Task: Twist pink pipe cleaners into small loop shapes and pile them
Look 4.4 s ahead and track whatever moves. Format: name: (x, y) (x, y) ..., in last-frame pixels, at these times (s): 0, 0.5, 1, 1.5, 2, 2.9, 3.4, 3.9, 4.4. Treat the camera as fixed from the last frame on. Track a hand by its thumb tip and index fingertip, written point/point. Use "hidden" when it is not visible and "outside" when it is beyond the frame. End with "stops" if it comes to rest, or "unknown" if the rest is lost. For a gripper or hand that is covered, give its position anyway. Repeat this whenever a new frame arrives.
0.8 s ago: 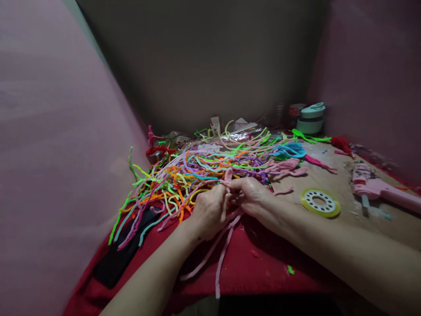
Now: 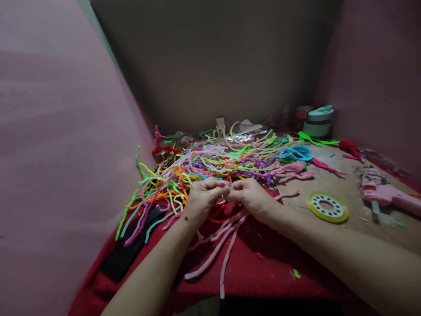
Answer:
pink pipe cleaner loop: (224, 185) (226, 187) (223, 193) (224, 186) (222, 186) (226, 188) (233, 175) (230, 180) (232, 180)
left hand: (229, 188)/(230, 191) (228, 185)/(229, 191) (222, 180)/(222, 190) (222, 179)/(225, 182) (216, 176)/(225, 196) (225, 188)/(224, 205) (230, 184)/(227, 184) (228, 186)/(225, 190) (233, 188)/(227, 189)
right hand: (224, 196)/(230, 201) (227, 201)/(232, 205) (226, 201)/(228, 202) (223, 191)/(228, 200) (231, 181)/(226, 180) (229, 187)/(231, 193) (228, 180)/(236, 190) (226, 185)/(231, 190) (229, 184)/(235, 192)

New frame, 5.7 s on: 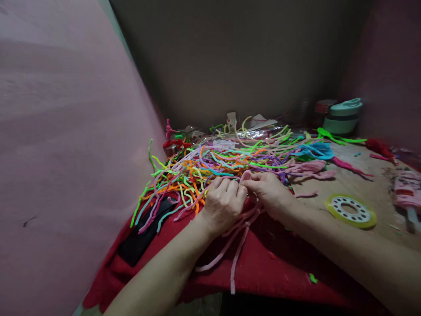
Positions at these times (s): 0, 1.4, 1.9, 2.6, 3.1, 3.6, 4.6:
pink pipe cleaner loop: (245, 178) (245, 178) (242, 177) (246, 174) (241, 173) (293, 153) (325, 162)
left hand: (243, 193)/(241, 195) (242, 190)/(242, 196) (239, 189)/(240, 202) (242, 185)/(244, 193) (239, 183)/(242, 188) (286, 162)/(277, 170) (306, 172)/(314, 171)
right hand: (241, 185)/(248, 190) (239, 184)/(247, 189) (239, 182)/(242, 185) (242, 173)/(244, 183) (249, 164)/(245, 174) (231, 214)/(236, 221) unknown

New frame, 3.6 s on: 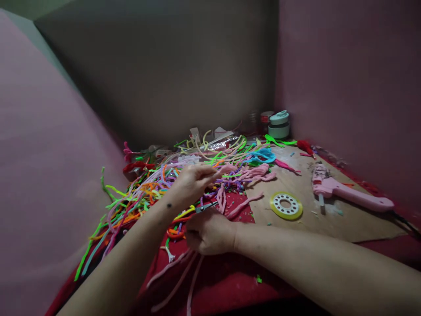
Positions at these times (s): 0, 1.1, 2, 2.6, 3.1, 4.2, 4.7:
pink pipe cleaner loop: (225, 170) (259, 170) (252, 174) stops
pink pipe cleaner: (181, 280) (181, 280) (181, 280) (181, 240) (171, 195) (123, 196) (161, 200)
pink pipe cleaner: (176, 262) (176, 262) (176, 262) (195, 262) (211, 262) (186, 229) (194, 236)
left hand: (224, 178)/(220, 185) (251, 180)/(258, 178) (208, 228)/(205, 233) (198, 213)/(195, 218) (181, 199)/(187, 191) (129, 186)/(141, 183) (170, 198)/(180, 196)

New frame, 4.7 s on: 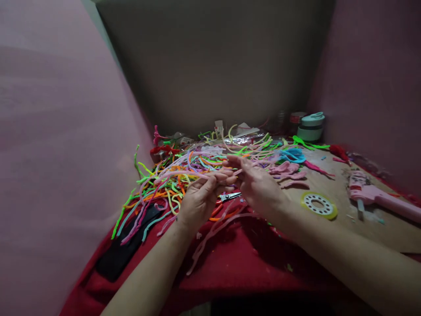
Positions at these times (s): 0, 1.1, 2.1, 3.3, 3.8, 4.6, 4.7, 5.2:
pink pipe cleaner: (207, 176) (216, 182) (221, 176) (228, 161) (233, 162) (230, 170) stops
left hand: (213, 176)/(222, 176) (175, 169)/(172, 161) (169, 169)/(169, 160) (186, 154)/(188, 153) (225, 166)/(221, 152) (235, 173)/(234, 175) (236, 173)/(235, 175) (236, 173)/(236, 178)
right hand: (240, 159)/(227, 158) (274, 136)/(276, 174) (271, 138)/(272, 153) (244, 161)/(239, 160) (245, 160)/(241, 159) (231, 178)/(234, 189) (231, 180)/(233, 190) (231, 184)/(230, 193)

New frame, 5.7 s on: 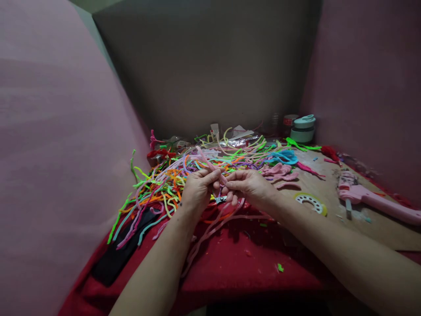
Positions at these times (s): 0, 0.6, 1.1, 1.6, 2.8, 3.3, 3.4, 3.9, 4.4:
pink pipe cleaner: (218, 175) (217, 172) (216, 175) (216, 175) (220, 174) (225, 174) (225, 175) (219, 189) (223, 177)
left hand: (224, 171)/(225, 172) (222, 169)/(223, 169) (224, 173)/(223, 178) (222, 172)/(217, 180) (228, 175)/(223, 184) (228, 181)/(228, 184) (227, 182)/(227, 186) (225, 185)/(217, 191) (227, 182)/(224, 186)
right hand: (224, 186)/(225, 187) (226, 184)/(220, 183) (226, 180)/(222, 186) (221, 185)/(227, 195) (225, 184)/(227, 190) (228, 186)/(232, 191) (227, 187)/(232, 192) (231, 186)/(231, 194) (229, 183)/(229, 191)

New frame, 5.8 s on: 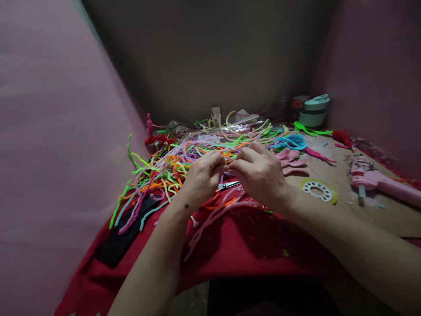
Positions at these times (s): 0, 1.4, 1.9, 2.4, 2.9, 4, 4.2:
pink pipe cleaner: (227, 167) (230, 171) (230, 171) (230, 171) (230, 176) (245, 159) (242, 159)
left hand: (225, 167)/(223, 175) (232, 163)/(230, 172) (224, 161)/(223, 169) (233, 160)/(230, 171) (234, 162)/(229, 171) (241, 173)/(242, 165) (240, 171)/(247, 169)
right hand: (230, 167)/(232, 171) (227, 177)/(229, 183) (224, 174)/(232, 186) (226, 175)/(231, 183) (226, 175)/(228, 184) (238, 156)/(241, 157) (238, 159)/(242, 157)

